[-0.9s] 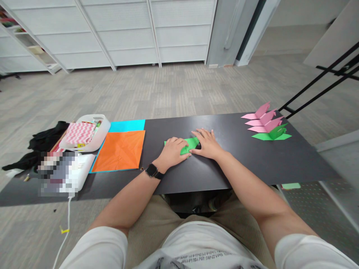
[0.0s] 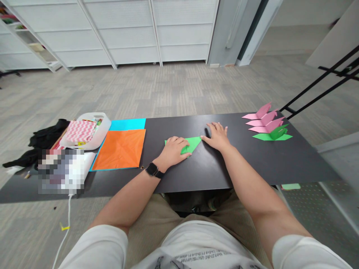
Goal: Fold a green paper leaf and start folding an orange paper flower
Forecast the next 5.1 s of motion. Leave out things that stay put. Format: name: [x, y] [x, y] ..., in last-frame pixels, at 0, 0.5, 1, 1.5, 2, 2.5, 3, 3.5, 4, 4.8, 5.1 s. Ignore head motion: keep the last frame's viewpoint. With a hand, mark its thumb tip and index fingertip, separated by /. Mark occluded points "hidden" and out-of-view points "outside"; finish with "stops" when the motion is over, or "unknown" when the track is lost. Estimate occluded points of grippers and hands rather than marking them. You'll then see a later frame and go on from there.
green origami paper sheet: [188, 143] [188, 143] [188, 144] [188, 144] [187, 144] [181, 140] [181, 127] [187, 144] stops
left hand: [190, 155]/[189, 148] [190, 154]/[189, 147] [190, 155]/[189, 147] [189, 156]/[189, 147] [186, 155]/[188, 146] [184, 149]/[184, 148] [173, 133]/[171, 134] [177, 142]/[177, 140] [184, 152]/[186, 147] [186, 154]/[184, 148] [186, 157]/[186, 153]
right hand: [201, 137]/[207, 125] [208, 131]/[211, 121] [191, 150]/[191, 133] [208, 135]/[211, 125] [200, 143]/[194, 141] [198, 143]/[195, 142] [211, 127]/[208, 120] [198, 140]/[194, 135] [197, 146]/[191, 145] [202, 145]/[194, 143] [205, 144]/[196, 143]

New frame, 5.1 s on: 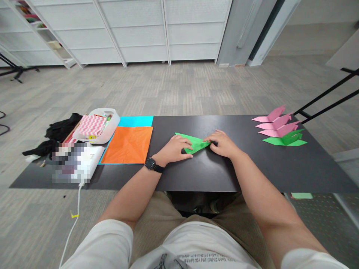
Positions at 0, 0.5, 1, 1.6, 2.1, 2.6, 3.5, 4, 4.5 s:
left hand: [192, 157]/[193, 153] [192, 156]/[193, 154] [192, 155]/[193, 150] [191, 155]/[194, 148] [193, 152]/[194, 149] [195, 153]/[196, 146] stops
right hand: [212, 145]/[202, 143] [210, 145]/[203, 142] [207, 143]/[202, 140] [206, 141]/[202, 138] [205, 141]/[202, 137] [206, 138]/[204, 134] [195, 150]/[198, 148] [202, 144]/[204, 142] [207, 138]/[211, 138]

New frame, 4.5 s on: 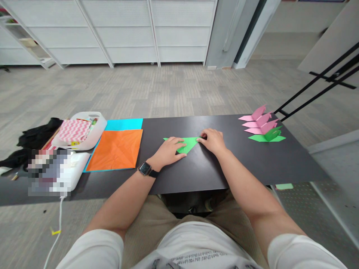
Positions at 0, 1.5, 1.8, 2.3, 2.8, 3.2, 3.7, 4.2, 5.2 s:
green origami paper sheet: [186, 144] [186, 144] [186, 144] [186, 145] [184, 139] [181, 133] [183, 136] [184, 140] [185, 145]
left hand: [186, 155]/[187, 147] [186, 155]/[187, 147] [186, 155]/[187, 147] [185, 157]/[188, 148] [176, 142]/[175, 136] [178, 143]/[175, 136] [170, 137]/[171, 138] [171, 139]/[174, 140] [173, 141]/[176, 142]
right hand: [198, 138]/[201, 138] [194, 142]/[196, 132] [202, 136]/[205, 128] [193, 142]/[191, 139] [197, 139]/[198, 139] [198, 136]/[199, 137] [198, 136]/[197, 136] [194, 141]/[193, 137] [192, 145]/[188, 142]

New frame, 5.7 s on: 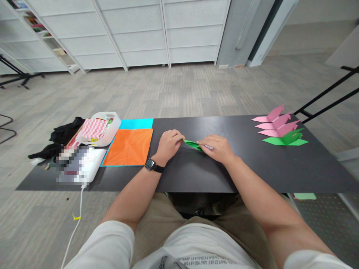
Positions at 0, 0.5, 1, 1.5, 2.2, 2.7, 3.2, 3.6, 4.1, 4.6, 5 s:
green origami paper sheet: [194, 145] [194, 146] [194, 145] [194, 146] [197, 149] [196, 148] [188, 151] [193, 155] stops
left hand: [181, 139]/[184, 141] [182, 139]/[186, 136] [183, 138]/[186, 137] [184, 136]/[185, 138] [186, 137]/[188, 141] [185, 137]/[184, 140] [183, 135]/[182, 135] [189, 142]/[188, 137] [191, 147]/[192, 143] [191, 147]/[193, 143] [194, 150]/[194, 143]
right hand: [201, 145]/[196, 146] [201, 142]/[197, 143] [201, 143]/[196, 141] [203, 142]/[197, 142] [205, 139]/[201, 138] [208, 138]/[203, 133] [210, 132]/[201, 133] [197, 146]/[195, 140] [200, 146]/[195, 143] stops

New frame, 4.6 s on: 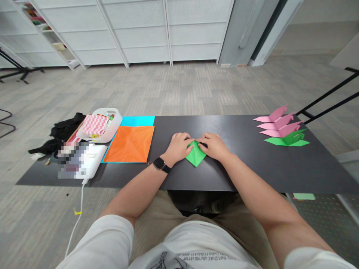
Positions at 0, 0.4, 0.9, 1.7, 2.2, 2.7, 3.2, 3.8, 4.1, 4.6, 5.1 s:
left hand: [192, 146]/[195, 142] [195, 149]/[195, 141] [194, 148]/[195, 141] [196, 147]/[196, 140] [192, 145]/[195, 141] [186, 148]/[191, 145] [182, 151]/[186, 149] [193, 152]/[196, 141] [193, 152]/[197, 143] [193, 152]/[196, 145] [191, 149]/[195, 144]
right hand: [200, 144]/[195, 142] [200, 145]/[195, 142] [207, 148]/[205, 149] [205, 141]/[201, 139] [201, 145]/[196, 140] [201, 145]/[195, 140] [201, 145]/[196, 140] [201, 144]/[196, 139] [201, 145]/[198, 141] [212, 151]/[208, 152] [201, 141]/[198, 141]

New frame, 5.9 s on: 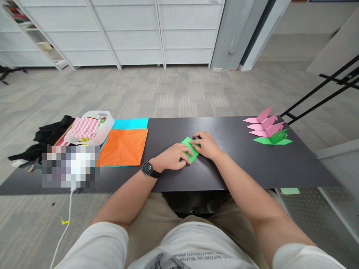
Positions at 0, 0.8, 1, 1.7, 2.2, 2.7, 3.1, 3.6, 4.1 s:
left hand: [186, 160]/[191, 165] [191, 162]/[192, 153] [188, 157]/[191, 151] [186, 153]/[192, 147] [188, 155]/[194, 151] [188, 157]/[192, 153] [187, 160]/[191, 152] [186, 155]/[189, 155] [190, 152]/[188, 154]
right hand: [193, 145]/[189, 144] [193, 145]/[189, 144] [202, 142]/[195, 140] [199, 142]/[195, 140] [200, 144]/[196, 145] [198, 144]/[196, 145] [198, 144]/[196, 145] [196, 143]/[196, 144] [194, 143]/[195, 144]

